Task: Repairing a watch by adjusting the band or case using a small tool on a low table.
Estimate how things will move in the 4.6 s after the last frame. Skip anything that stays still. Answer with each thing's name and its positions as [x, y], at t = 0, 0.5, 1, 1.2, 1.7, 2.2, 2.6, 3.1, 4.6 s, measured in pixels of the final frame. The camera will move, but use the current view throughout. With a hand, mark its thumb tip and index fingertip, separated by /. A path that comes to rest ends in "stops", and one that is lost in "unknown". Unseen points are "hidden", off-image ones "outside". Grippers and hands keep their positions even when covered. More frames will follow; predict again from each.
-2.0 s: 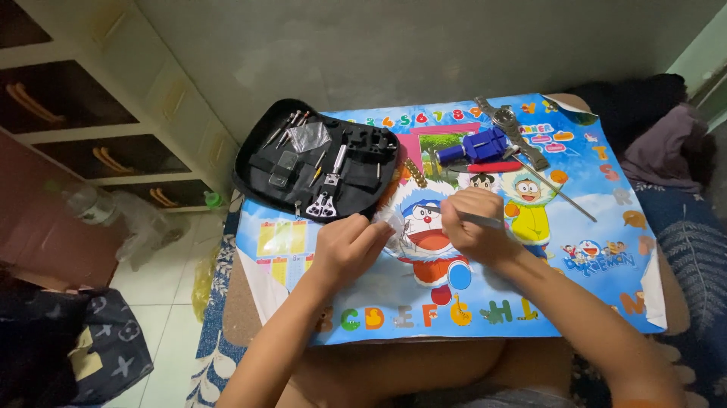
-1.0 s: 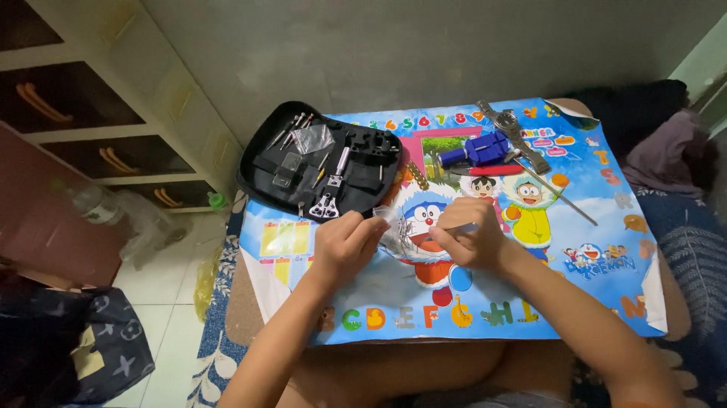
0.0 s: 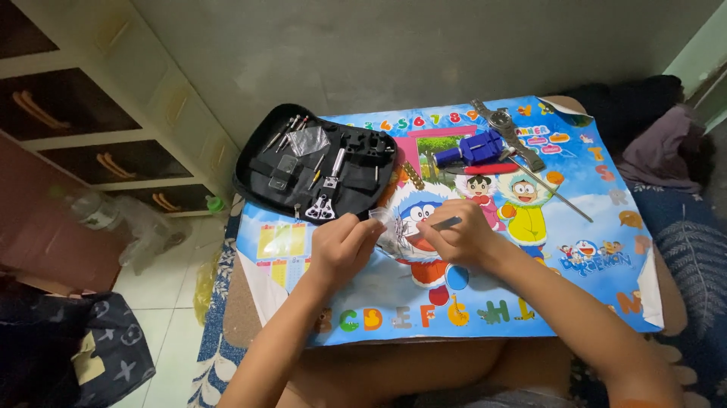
metal tweezers: [435, 227] [460, 227] [463, 222] [454, 222] [434, 230] [428, 237] [445, 233] [444, 244] [446, 240]
small clear plastic container: [381, 218] [387, 226] [387, 224] [382, 221] [384, 221] [383, 223] [390, 228] [395, 231] [399, 229]
left hand: [377, 225]/[375, 229] [386, 230]/[383, 236] [384, 229]/[380, 234] [379, 227]/[379, 231] [381, 228]/[378, 231] [382, 229]/[380, 234] [386, 234]/[384, 241] [395, 239]/[392, 244] [396, 238]/[394, 241]
right hand: [417, 223]/[438, 245] [435, 218]/[442, 242] [444, 211]/[450, 238] [427, 214]/[459, 239] [416, 225]/[447, 250] [413, 233]/[440, 256] [424, 221]/[453, 249] [424, 234]/[445, 257] [421, 231]/[441, 255]

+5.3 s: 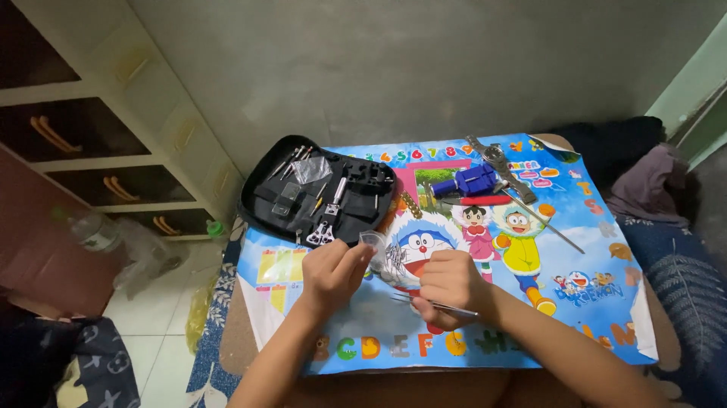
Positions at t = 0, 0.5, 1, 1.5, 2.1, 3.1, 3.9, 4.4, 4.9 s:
metal tweezers: [435, 305] [422, 298] [412, 283] [408, 281] [409, 283] [428, 272] [431, 269] [453, 235] [451, 230]
small clear plastic container: [373, 244] [374, 245] [352, 234] [358, 237] [358, 239] [385, 257] stops
left hand: [367, 249]/[366, 253] [370, 252]/[369, 257] [348, 241]/[350, 243] [358, 244]/[356, 246] [358, 247]/[357, 247] [384, 263]/[382, 266] [391, 271]/[387, 270] [391, 266]/[387, 269] [387, 264]/[384, 267]
right hand: [412, 302]/[437, 305] [397, 296]/[422, 299] [397, 286]/[418, 289] [391, 282]/[415, 291] [390, 279]/[408, 294] [413, 263]/[434, 288] [411, 259]/[434, 285] [434, 229]/[439, 267] [428, 224]/[437, 263]

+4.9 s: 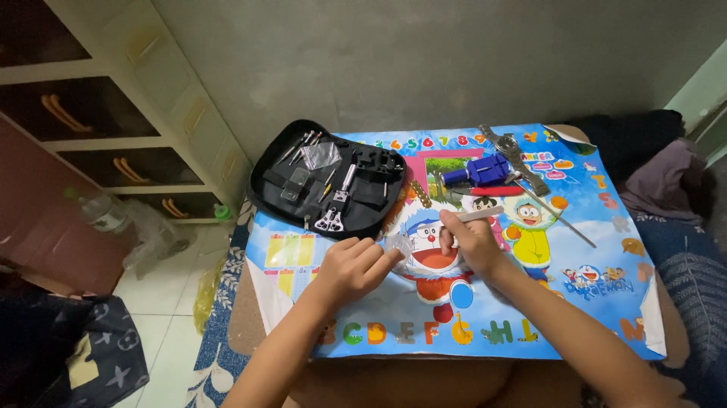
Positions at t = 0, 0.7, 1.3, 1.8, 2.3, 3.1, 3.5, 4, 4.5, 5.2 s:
metal tweezers: [462, 220] [445, 237] [435, 254] [431, 259] [452, 241] [450, 249] [448, 269] [432, 267] stops
small clear plastic container: [398, 245] [380, 231] [380, 233] [379, 234] [386, 237] [396, 248] [383, 237] stops
left hand: [397, 252]/[394, 256] [375, 237]/[376, 239] [377, 239]/[376, 243] [378, 240]/[376, 243] [383, 245]/[381, 250] [394, 252]/[392, 258] [383, 244]/[380, 247] stops
right hand: [439, 214]/[446, 253] [431, 236]/[447, 261] [421, 245]/[444, 271] [420, 248]/[437, 275] [434, 234]/[445, 269] [432, 239]/[444, 272] [427, 257]/[450, 282] [413, 253]/[439, 278] [414, 251]/[428, 274] [413, 251]/[427, 275]

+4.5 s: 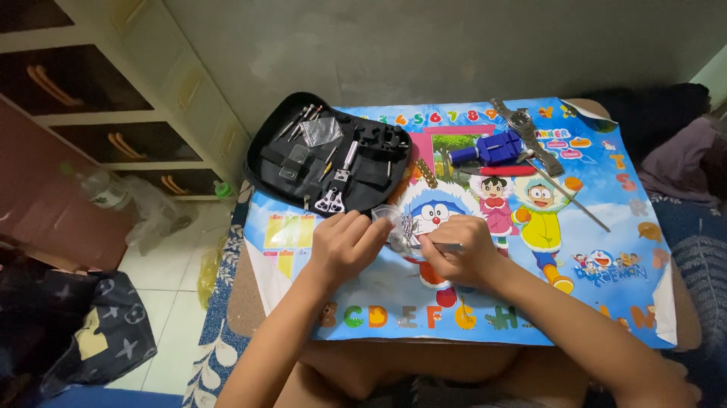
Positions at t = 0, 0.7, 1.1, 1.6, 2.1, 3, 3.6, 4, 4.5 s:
metal tweezers: [437, 246] [436, 247] [436, 241] [471, 244] [454, 248] [439, 239] [435, 247] [458, 237] [461, 242]
small clear plastic container: [386, 216] [387, 217] [388, 217] [406, 231] [404, 230] [382, 213] [382, 215] [384, 215] [392, 224]
left hand: [388, 225]/[383, 228] [387, 225]/[384, 227] [388, 223]/[384, 227] [408, 244]/[408, 243] [409, 242]/[404, 240] [384, 221]/[381, 224] [384, 223]/[381, 226] [385, 226]/[383, 226] [396, 233]/[391, 234]
right hand: [420, 234]/[434, 257] [419, 233]/[433, 258] [422, 230]/[438, 257] [452, 231]/[459, 257] [431, 235]/[450, 259] [424, 227]/[446, 256] [419, 234]/[437, 258] [438, 223]/[451, 250] [440, 231]/[443, 258]

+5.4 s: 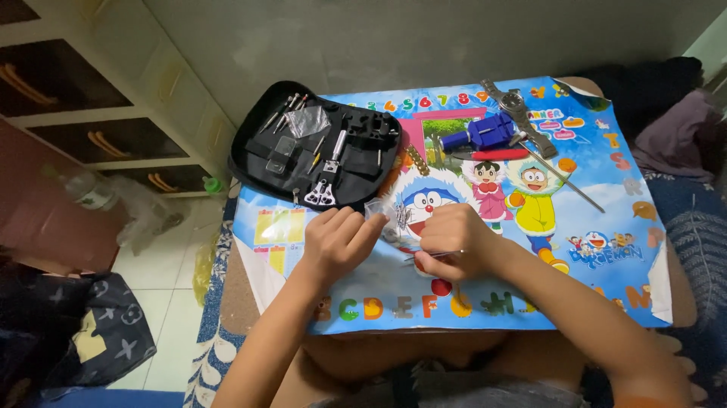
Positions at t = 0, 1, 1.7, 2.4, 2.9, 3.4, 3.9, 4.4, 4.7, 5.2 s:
metal tweezers: [433, 255] [437, 233] [435, 248] [433, 241] [464, 227] [443, 232] [452, 231] [442, 214] [433, 210] [439, 213]
small clear plastic container: [379, 211] [379, 211] [379, 212] [380, 210] [398, 217] stops
left hand: [381, 215]/[377, 224] [379, 215]/[378, 225] [378, 215]/[375, 226] [382, 219]/[379, 224] [394, 228]/[394, 231] [401, 231]/[398, 231] [399, 229]/[395, 232] stops
right hand: [412, 252]/[443, 258] [416, 232]/[442, 252] [413, 252]/[442, 258] [415, 237]/[433, 255] [443, 220]/[442, 243] [424, 228]/[439, 244] [435, 230]/[446, 242] [433, 207]/[451, 229] [422, 208]/[444, 226] [426, 215]/[452, 227]

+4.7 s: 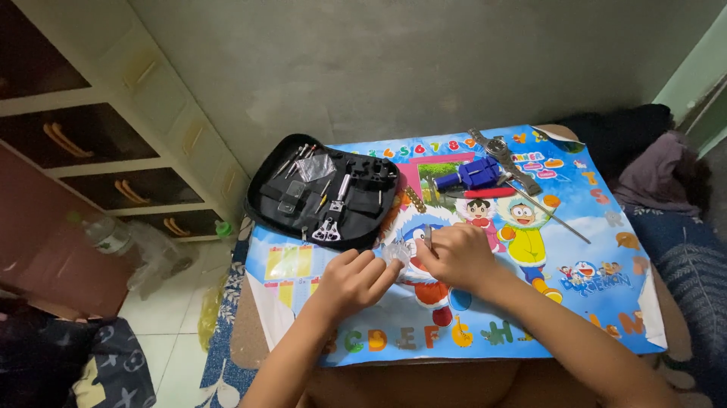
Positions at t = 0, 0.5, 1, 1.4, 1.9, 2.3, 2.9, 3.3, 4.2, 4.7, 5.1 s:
metal tweezers: [428, 244] [434, 246] [437, 246] [436, 246] [437, 245] [434, 242] [435, 236] [436, 239] [432, 239] [429, 242] [459, 228]
small clear plastic container: [396, 254] [396, 253] [392, 251] [390, 249] [388, 248] [387, 249] [388, 250] [387, 249] [383, 247] [381, 246] [387, 250]
left hand: [398, 263]/[395, 265] [395, 263]/[392, 267] [388, 257]/[391, 263] [390, 255]/[389, 259] [389, 255]/[385, 259] [387, 253]/[384, 259] [388, 256]/[387, 259] [387, 254]/[386, 259] [383, 251]/[382, 256] [380, 249]/[381, 256] [387, 255]/[384, 261]
right hand: [418, 241]/[439, 258] [422, 248]/[447, 259] [423, 253]/[450, 262] [424, 252]/[452, 262] [423, 251]/[452, 262] [419, 249]/[455, 263] [423, 245]/[450, 261] [419, 246]/[446, 262] [412, 244]/[439, 261] [413, 247]/[439, 262] [429, 230]/[445, 267]

